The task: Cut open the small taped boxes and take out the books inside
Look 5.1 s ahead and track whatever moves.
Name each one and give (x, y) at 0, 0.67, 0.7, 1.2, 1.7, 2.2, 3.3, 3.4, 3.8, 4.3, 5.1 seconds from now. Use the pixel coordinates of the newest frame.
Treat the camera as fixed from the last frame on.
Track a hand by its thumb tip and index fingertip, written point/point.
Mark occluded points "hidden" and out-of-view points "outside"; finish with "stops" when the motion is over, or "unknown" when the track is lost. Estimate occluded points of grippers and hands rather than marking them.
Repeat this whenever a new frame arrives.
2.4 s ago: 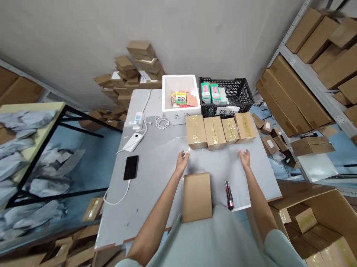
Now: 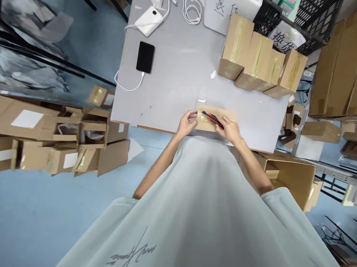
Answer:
small taped cardboard box: (215, 120) (211, 118) (211, 118) (212, 117) (215, 118) (206, 118) (226, 120) stops
red and black utility knife: (214, 119) (209, 118) (209, 118) (212, 116) (244, 123) (249, 123) (242, 118) (242, 118) (236, 127) (220, 130) (217, 133)
left hand: (197, 121)/(197, 112) (198, 121)/(200, 114) (198, 121)/(200, 114) (198, 120)/(199, 113) (197, 119)/(198, 113) (186, 113)/(187, 110) (210, 113)/(210, 109) (210, 113)/(211, 108) (211, 114)/(211, 107) (211, 114)/(211, 108) (212, 114)/(211, 110)
right hand: (216, 125)/(214, 115) (215, 122)/(207, 116) (215, 122)/(207, 116) (213, 119)/(206, 116) (251, 124)/(238, 121) (248, 128)/(244, 120) (240, 122)/(241, 113) (238, 122)/(240, 112) (235, 132)/(236, 121) (221, 135)/(220, 123) (221, 143)/(221, 131)

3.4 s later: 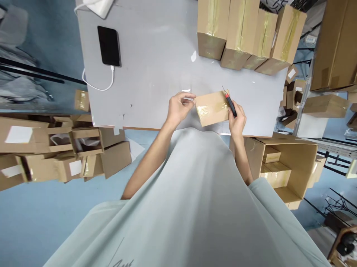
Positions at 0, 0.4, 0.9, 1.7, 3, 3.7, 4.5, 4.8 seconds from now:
red and black utility knife: (230, 104) (223, 116) (206, 121) (203, 125) hidden (225, 117) (202, 122) (202, 122)
left hand: (194, 103)/(194, 98) (195, 104)/(194, 95) (195, 104)/(195, 97) (196, 104)/(195, 100) (200, 108)/(197, 100) stops
right hand: (226, 110)/(228, 97) (222, 122)/(224, 109) (208, 127)/(205, 113) (208, 136)/(207, 122) unknown

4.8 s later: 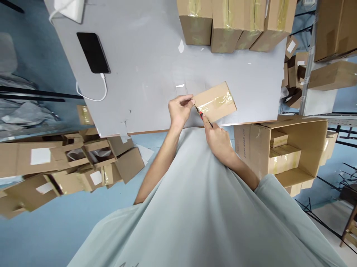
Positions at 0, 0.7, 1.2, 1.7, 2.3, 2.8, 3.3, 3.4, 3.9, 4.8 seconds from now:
small taped cardboard box: (215, 103) (209, 101) (196, 103) (194, 104) (195, 103) (194, 103) (195, 103) (193, 104) (179, 112) (203, 104)
red and black utility knife: (201, 114) (235, 99) (224, 105) (221, 111) (219, 107) (218, 109) (225, 120) (231, 114) (208, 98) (199, 105)
left hand: (195, 100)/(193, 96) (187, 95)/(186, 92) (210, 105)/(210, 101) (214, 106)/(213, 102) (217, 118)/(214, 101) (216, 117)/(214, 105) (214, 118)/(211, 102) (207, 115)/(203, 98) (160, 116)/(157, 105) (186, 113)/(185, 102)
right hand: (212, 132)/(203, 117) (231, 102)/(230, 109) (221, 109)/(220, 113) (222, 120)/(223, 107) (219, 122)/(221, 105) (219, 127)/(220, 107) (223, 130)/(228, 117) (226, 121)/(231, 113) (206, 103)/(210, 108) (203, 108)/(200, 103)

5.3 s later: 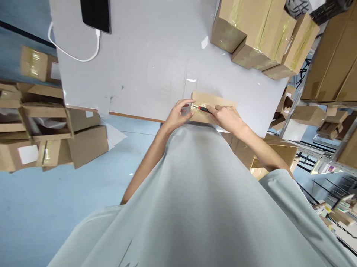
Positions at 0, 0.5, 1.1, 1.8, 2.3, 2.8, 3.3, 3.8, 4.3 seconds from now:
small taped cardboard box: (212, 108) (216, 111) (207, 112) (219, 112) (222, 113) (223, 114) (222, 115) (222, 113) (221, 112)
red and black utility knife: (205, 110) (235, 114) (268, 127) (256, 115) (255, 114) (227, 128) (201, 117) (207, 135) (263, 140)
left hand: (193, 113)/(194, 102) (197, 114)/(199, 104) (189, 108)/(187, 100) (199, 111)/(200, 105) (210, 101)/(206, 97) (209, 103)/(205, 100) (206, 104)/(208, 103) (202, 105)/(206, 101) (233, 122)/(236, 118)
right hand: (210, 113)/(208, 108) (230, 119)/(227, 115) (249, 128)/(246, 124) (236, 115)/(236, 119) (238, 113)/(238, 113) (216, 134)/(214, 119) (210, 141)/(211, 124) (221, 149)/(230, 136) (242, 142)/(247, 131)

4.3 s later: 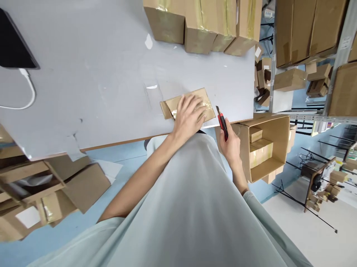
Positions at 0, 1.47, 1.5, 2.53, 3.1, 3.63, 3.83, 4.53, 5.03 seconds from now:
small taped cardboard box: (189, 108) (188, 108) (188, 108) (189, 108) (166, 118) (186, 108) (188, 108) (187, 109) (188, 114)
red and black utility knife: (223, 124) (217, 116) (216, 115) (233, 113) (227, 106) stops
left hand: (206, 114)/(208, 109) (210, 122)/(206, 112) (210, 121)/(206, 112) (208, 120)/(204, 109) (141, 128)/(122, 119) (162, 104)/(161, 102) (156, 104)/(153, 100) (182, 122)/(186, 109) (178, 132)/(185, 129)
right hand: (223, 131)/(225, 118) (219, 132)/(215, 114) (219, 131)/(215, 113) (229, 120)/(233, 112) (203, 107)/(203, 104) (205, 106)/(207, 104) (208, 106)/(211, 97) (202, 107)/(197, 99) (203, 102)/(196, 98)

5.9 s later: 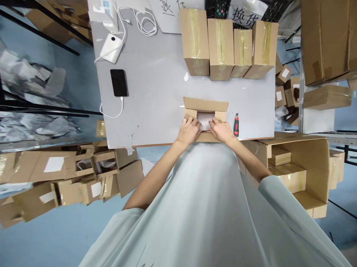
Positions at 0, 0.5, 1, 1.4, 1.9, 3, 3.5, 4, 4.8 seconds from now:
small taped cardboard box: (205, 121) (205, 124) (208, 121) (207, 121) (208, 120) (207, 134) (212, 124) (214, 132) (194, 120)
small pink book: hidden hidden hidden (210, 126) (210, 127) (210, 131) (209, 130) (213, 117) (220, 123)
left hand: (202, 130)/(204, 129) (190, 134)/(185, 123) (205, 122)/(209, 120) (200, 113)/(202, 112) (201, 120)/(204, 119) (208, 128)/(207, 123) (192, 128)/(190, 129) (219, 135)/(220, 132) (188, 126)/(178, 118)
right hand: (210, 129)/(209, 126) (224, 134)/(225, 126) (221, 130)/(221, 124) (220, 132)/(219, 130) (219, 130)/(218, 132) (214, 122)/(213, 122) (237, 120)/(236, 116) (217, 155)/(211, 127) (227, 119)/(225, 116)

